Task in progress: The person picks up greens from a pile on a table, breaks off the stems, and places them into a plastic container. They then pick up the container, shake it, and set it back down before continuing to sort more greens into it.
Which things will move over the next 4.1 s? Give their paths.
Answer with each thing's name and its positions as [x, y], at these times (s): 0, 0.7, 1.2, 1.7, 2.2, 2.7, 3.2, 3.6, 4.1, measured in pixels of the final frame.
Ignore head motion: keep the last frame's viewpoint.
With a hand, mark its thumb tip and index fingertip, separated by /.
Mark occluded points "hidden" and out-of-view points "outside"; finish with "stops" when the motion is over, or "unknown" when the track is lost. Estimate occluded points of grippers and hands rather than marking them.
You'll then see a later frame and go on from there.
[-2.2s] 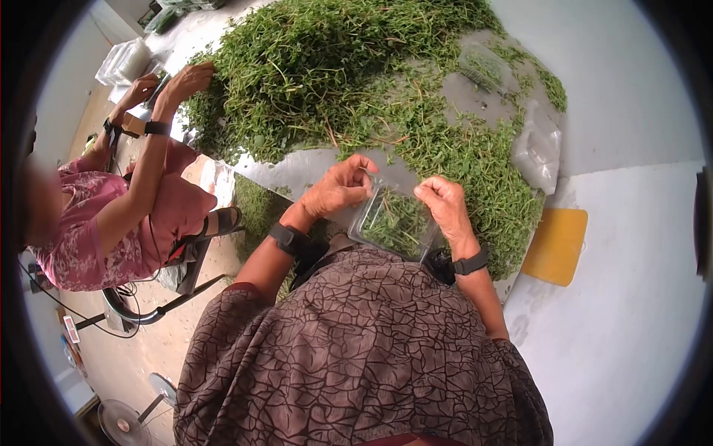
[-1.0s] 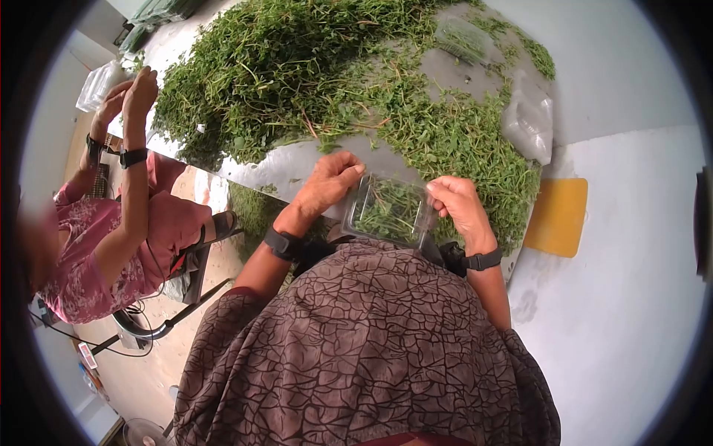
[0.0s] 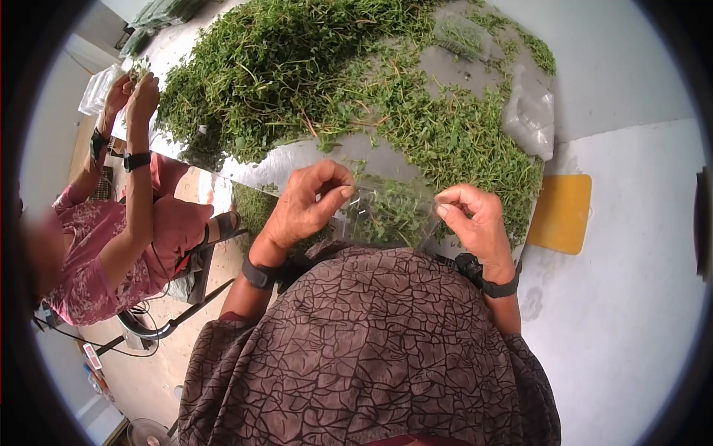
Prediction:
clear clamshell container filled with greens: [389, 214] [390, 221] [393, 213] [393, 214] [390, 214] [393, 213] [394, 210] [416, 190] [463, 150]
left hand: [348, 189]/[345, 187] [350, 211]/[352, 196] [374, 195]/[382, 179] [376, 173]/[383, 173] [363, 175]/[361, 176] [365, 178]/[359, 180] [367, 172]/[367, 173] [358, 168]/[359, 172] [366, 182]/[368, 179]
right hand: [440, 208]/[439, 202] [442, 223]/[442, 212] [435, 202]/[432, 188] [434, 200]/[432, 189] [437, 200]/[434, 193] [438, 201]/[436, 200] [435, 196]/[435, 195] [460, 193]/[453, 194] [501, 177]/[495, 175]

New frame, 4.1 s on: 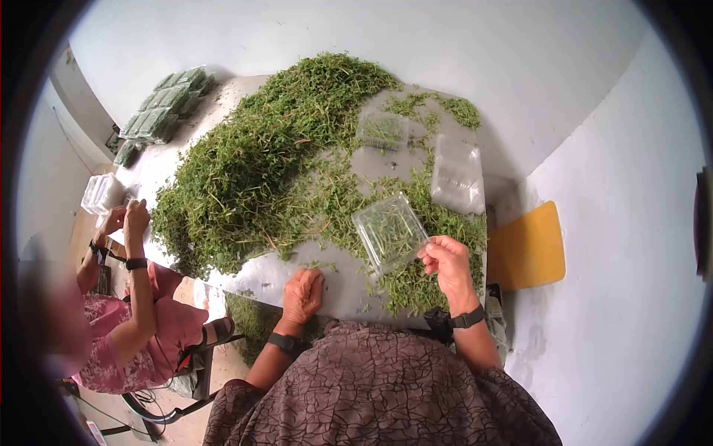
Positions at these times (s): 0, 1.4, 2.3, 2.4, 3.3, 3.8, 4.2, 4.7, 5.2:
clear clamshell container filled with greens: [390, 233] [380, 114] stops
open clear plastic clamshell container: hidden hidden hidden hidden [450, 171] [447, 171] [446, 172] [422, 130] [326, 216]
right hand: [428, 245]/[423, 245] [394, 136]/[391, 139] [461, 201]/[460, 197] [460, 201]/[459, 199] [454, 196]/[449, 194] [452, 197]/[452, 192] [454, 184]/[455, 182] [474, 164]/[463, 152] [382, 243]/[372, 237]

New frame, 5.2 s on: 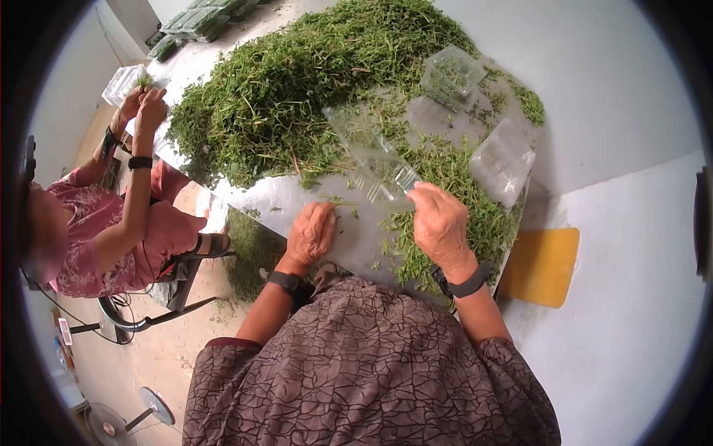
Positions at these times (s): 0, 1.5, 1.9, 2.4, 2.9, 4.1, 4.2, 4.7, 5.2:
open clear plastic clamshell container: [371, 154] [285, 199] [329, 181] [332, 176] [328, 182] [329, 178] [327, 180] [321, 178] [322, 177]
small leafy green sprig: hidden hidden hidden hidden [402, 195] [348, 211] stops
pinch of green stems: hidden hidden hidden hidden hidden hidden hidden [440, 179] [453, 161]
left hand: [330, 218]/[332, 206] [274, 241]/[277, 224] [313, 226]/[318, 203] [307, 225]/[314, 201] [305, 226]/[315, 209] [309, 234]/[318, 212] stops
right hand: [421, 204]/[415, 193] [384, 206]/[384, 194] [390, 220]/[392, 199] [396, 218]/[392, 197] [413, 209]/[400, 191] [392, 198]/[391, 191] [415, 198]/[421, 189] [437, 188]/[448, 180] [458, 168]/[459, 165]

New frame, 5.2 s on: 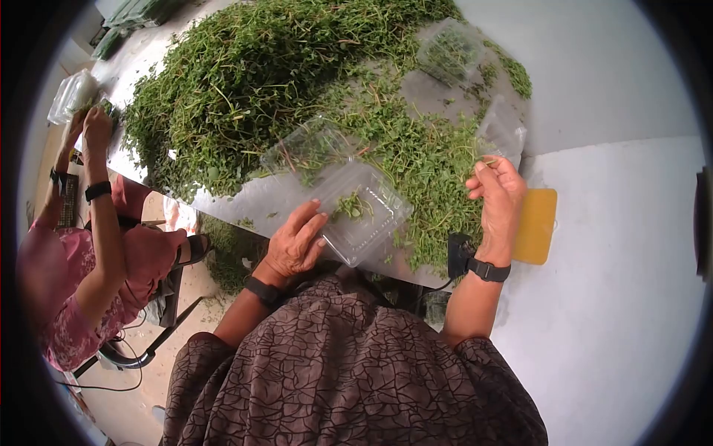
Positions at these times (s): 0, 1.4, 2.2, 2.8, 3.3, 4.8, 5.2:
pinch of green stems: [481, 163] [335, 215] [335, 215] [335, 215] [335, 215] hidden hidden
long-stemmed green sprigs: hidden hidden hidden [389, 140] [445, 165] [406, 188] [379, 207]
left hand: [320, 240]/[324, 216] [323, 240]/[324, 214] [302, 247]/[301, 230] [298, 262]/[298, 245] [326, 244]/[328, 226] stops
right hand: [478, 163]/[476, 159] [406, 221]/[409, 210] [415, 174]/[419, 149] [395, 154]/[393, 152] [478, 168]/[478, 161] [436, 198]/[436, 185] [433, 201]/[434, 173]

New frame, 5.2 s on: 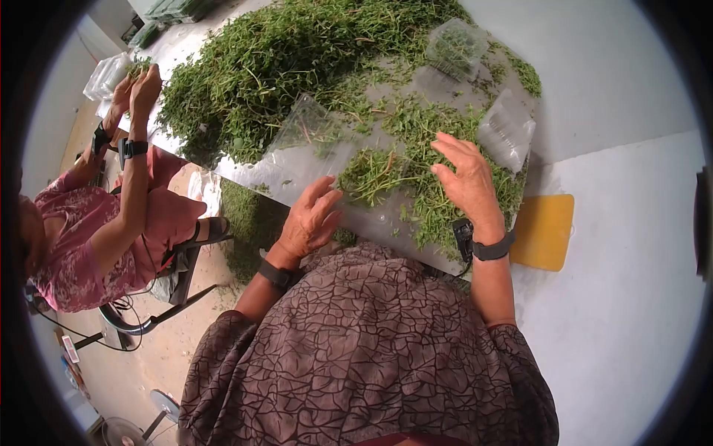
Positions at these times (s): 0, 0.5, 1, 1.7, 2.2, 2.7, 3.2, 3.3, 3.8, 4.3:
open clear plastic clamshell container: [338, 154] [338, 154] [338, 154] [338, 154] [338, 154] [338, 154] [338, 154] [338, 154] [358, 158] [355, 154]
small leafy green sprig: hidden [455, 165] [455, 143] hidden hidden hidden hidden hidden hidden hidden
small green sprig: hidden hidden hidden [461, 155] [421, 166] hidden hidden hidden hidden hidden
left hand: [337, 215]/[340, 192] [336, 210]/[341, 189] [338, 210]/[341, 190] [332, 212]/[335, 192] [337, 213]/[339, 192] [339, 212]/[344, 190] [339, 214]/[346, 192] [339, 213]/[348, 191] [376, 232]/[374, 190] [368, 227]/[366, 207]
right hand: [435, 170]/[435, 144] [444, 185]/[445, 175] [450, 154]/[448, 139] [461, 155]/[460, 149] [426, 175]/[431, 163] [411, 210]/[417, 197] [396, 203]/[398, 206] [393, 200]/[394, 193] [401, 203]/[399, 182] [406, 199]/[400, 182]

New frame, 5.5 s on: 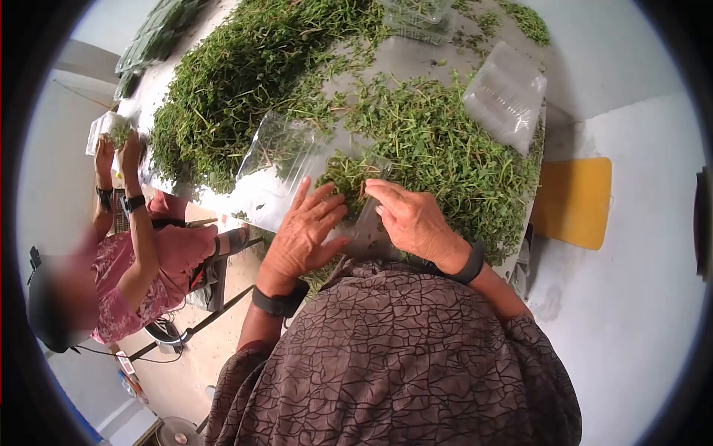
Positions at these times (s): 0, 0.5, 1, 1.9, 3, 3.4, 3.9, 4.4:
open clear plastic clamshell container: [315, 165] [316, 158] [315, 159] [301, 165] [309, 161] [300, 162] [293, 170] [293, 170]
small green sprig: hidden hidden hidden hidden [483, 178] [479, 173] [395, 171] hidden
left hand: [342, 243]/[344, 208] [334, 236]/[341, 214] [324, 235]/[328, 210] unknown
right hand: [383, 208]/[372, 186] [453, 199]/[444, 184] [464, 200]/[462, 186] [373, 182]/[368, 173] [476, 191]/[482, 188] [477, 182]/[477, 181] [385, 180]/[384, 160] [408, 219]/[411, 212]

